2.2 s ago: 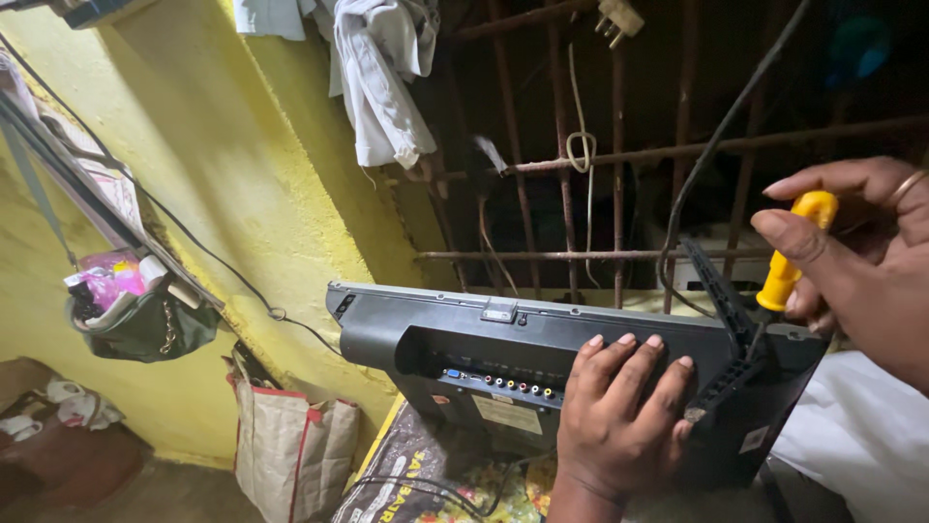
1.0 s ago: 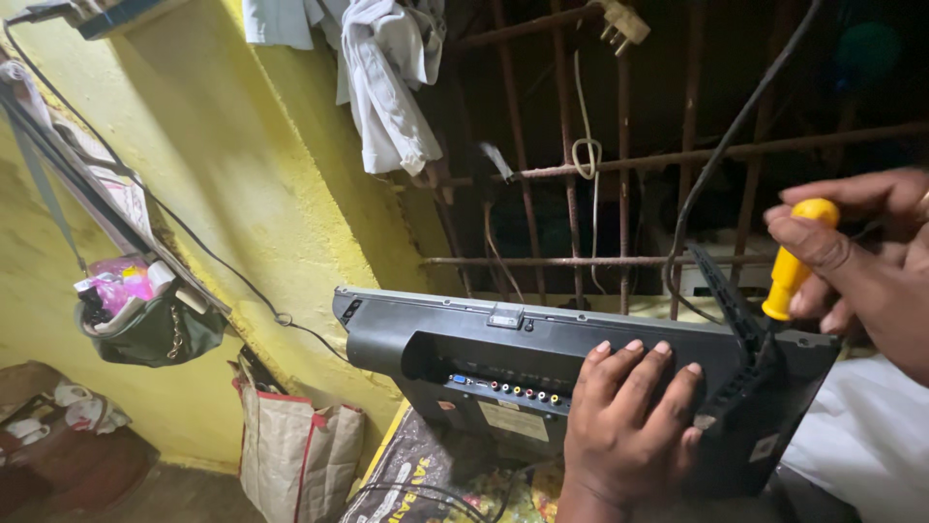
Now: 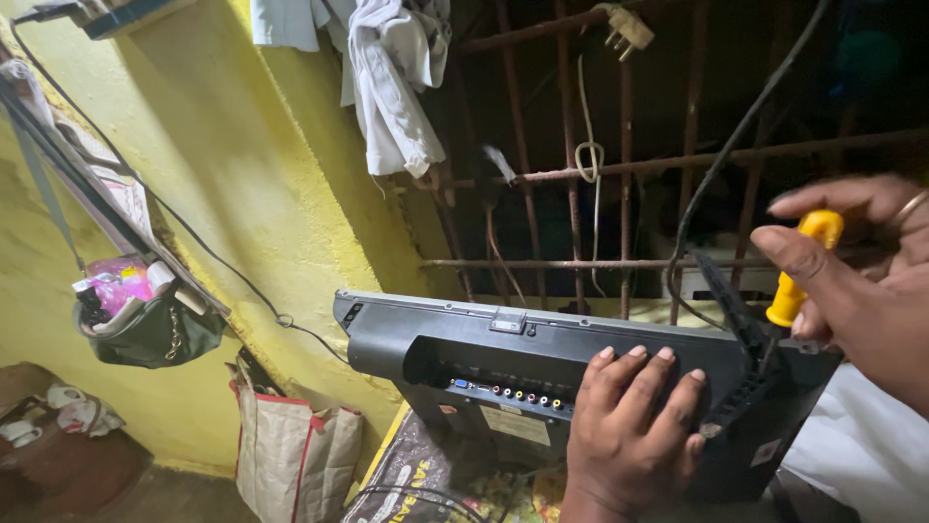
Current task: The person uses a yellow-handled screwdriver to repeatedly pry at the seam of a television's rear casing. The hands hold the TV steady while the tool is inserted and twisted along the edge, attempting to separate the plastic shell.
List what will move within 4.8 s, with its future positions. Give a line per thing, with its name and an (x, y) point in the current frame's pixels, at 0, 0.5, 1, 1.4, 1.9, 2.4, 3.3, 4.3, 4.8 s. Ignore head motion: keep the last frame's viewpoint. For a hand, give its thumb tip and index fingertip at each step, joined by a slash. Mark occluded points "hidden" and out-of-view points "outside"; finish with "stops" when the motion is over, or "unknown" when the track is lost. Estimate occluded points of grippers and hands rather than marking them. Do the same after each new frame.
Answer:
yellow-handled screwdriver: (793, 288) (781, 293) (806, 284) (794, 293) (793, 290) (808, 293) (798, 293) (790, 303) (812, 295)
right hand: (772, 242)/(793, 216) (779, 236)/(786, 228) (838, 215)/(803, 206) (780, 239)/(826, 222) (826, 221)/(790, 220) (799, 227)/(813, 219) (817, 223)/(796, 218) (787, 254)/(809, 237) (852, 228)/(808, 218)

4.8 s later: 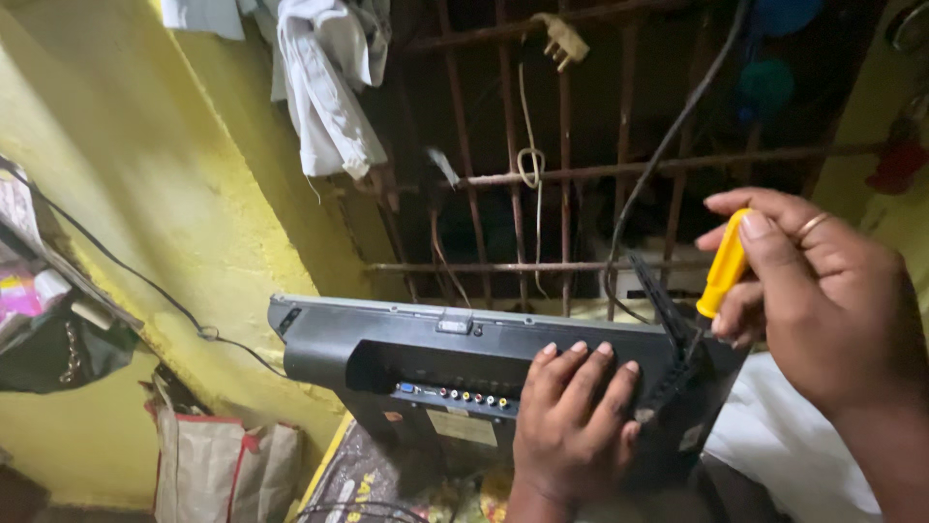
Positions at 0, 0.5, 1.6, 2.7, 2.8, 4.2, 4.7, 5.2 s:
right hand: (750, 221)/(715, 212) (697, 249)/(720, 224) (730, 225)/(711, 206) (714, 228)/(749, 217) (708, 235)/(730, 218) (705, 231)/(726, 221) (726, 231)/(709, 213) (726, 222)/(755, 213)

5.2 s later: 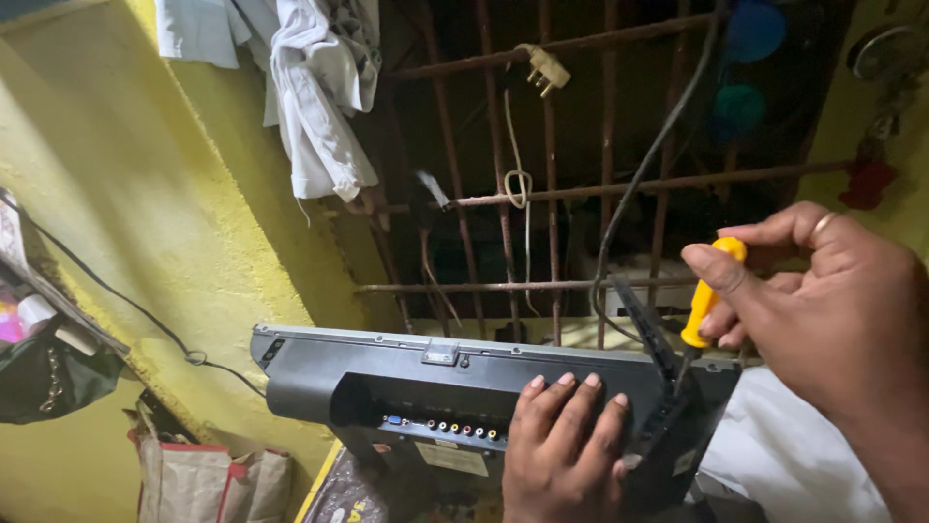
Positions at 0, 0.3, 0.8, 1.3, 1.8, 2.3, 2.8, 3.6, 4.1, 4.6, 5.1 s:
yellow-handled screwdriver: (703, 308) (694, 312) (676, 311) (695, 310) (692, 313) (692, 311) (707, 311) (699, 315) stops
right hand: (702, 252)/(729, 242) (681, 270)/(690, 242) (688, 297)/(698, 292) (691, 287)/(701, 228) (693, 264)/(700, 238) (709, 260)/(687, 248) (705, 266)/(708, 262) (689, 273)/(697, 261) (692, 257)/(716, 246) (704, 265)/(688, 241) (685, 271)/(694, 241)

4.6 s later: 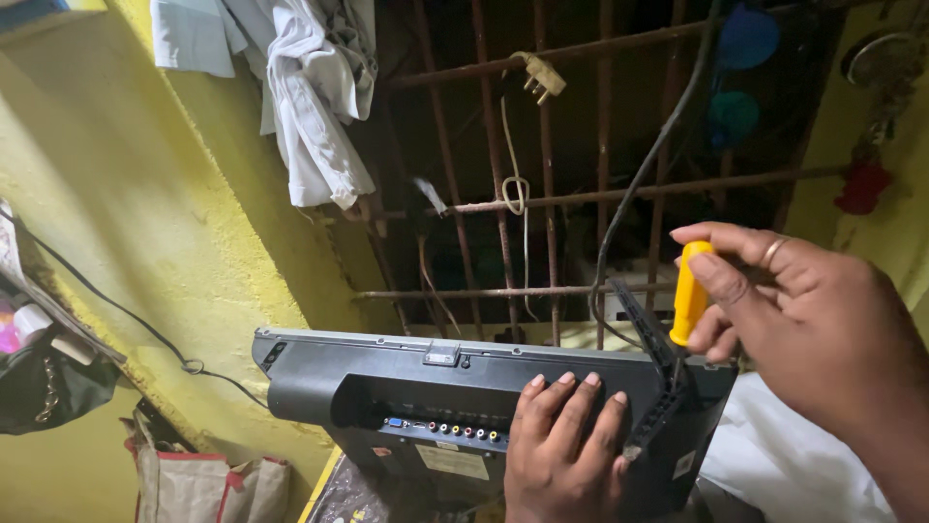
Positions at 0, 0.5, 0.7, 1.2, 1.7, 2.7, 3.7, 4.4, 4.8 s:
yellow-handled screwdriver: (687, 309) (693, 309) (692, 310) (688, 318) (685, 312) (701, 316) (707, 321) (702, 320) (693, 312)
right hand: (698, 267)/(683, 244) (680, 273)/(688, 244) (699, 263)/(680, 244) (668, 271)/(700, 253) (686, 275)/(695, 254) (692, 269)/(717, 232) (693, 275)/(710, 250) (684, 275)/(714, 236) (696, 265)/(698, 248)

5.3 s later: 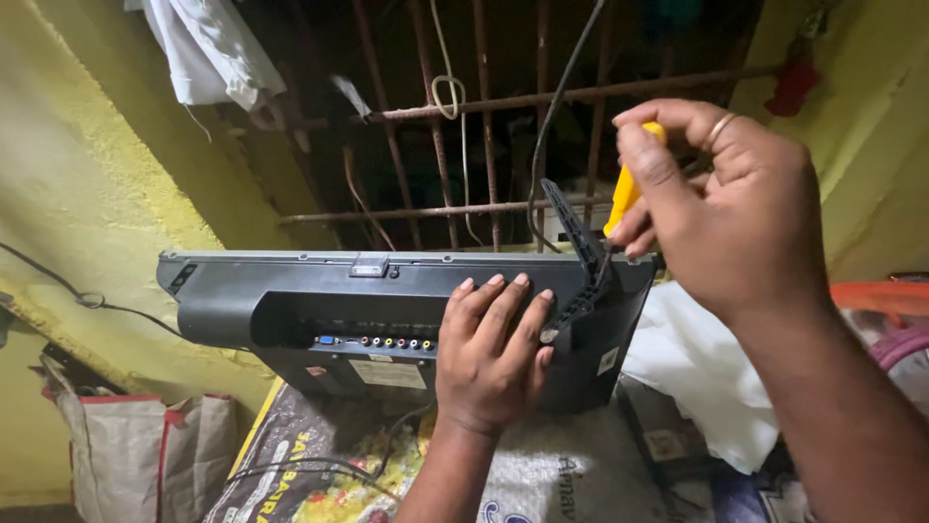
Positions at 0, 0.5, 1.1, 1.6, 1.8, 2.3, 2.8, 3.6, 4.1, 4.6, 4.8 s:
yellow-handled screwdriver: (624, 199) (625, 202) (620, 204) (606, 205) (625, 205) (613, 205) (614, 200) (618, 202) (611, 210) stops
right hand: (629, 134)/(620, 125) (601, 141)/(644, 126) (601, 150)/(646, 132) (599, 164)/(619, 140) (598, 150)/(628, 138) (616, 140)/(623, 150) (628, 138)/(616, 129) (621, 147)/(617, 132) (601, 151)/(632, 143) (614, 142)/(603, 126) (601, 145)/(627, 131)

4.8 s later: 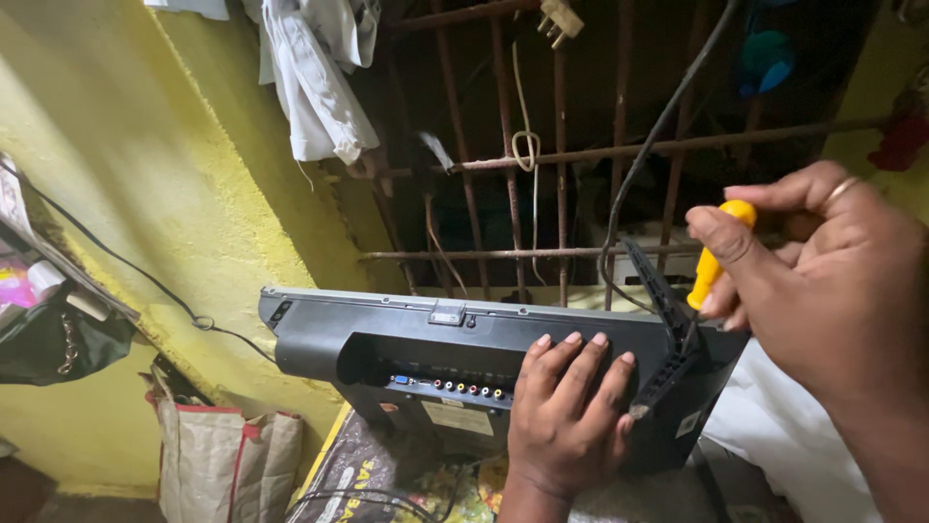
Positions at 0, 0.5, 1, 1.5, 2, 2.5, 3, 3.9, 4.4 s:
right hand: (703, 213)/(731, 197) (723, 214)/(702, 196) (712, 218)/(724, 191) (708, 223)/(723, 201) (732, 208)/(712, 201) (706, 216)/(750, 192) (720, 202)/(715, 189) (700, 221)/(734, 201) (737, 214)/(712, 196)

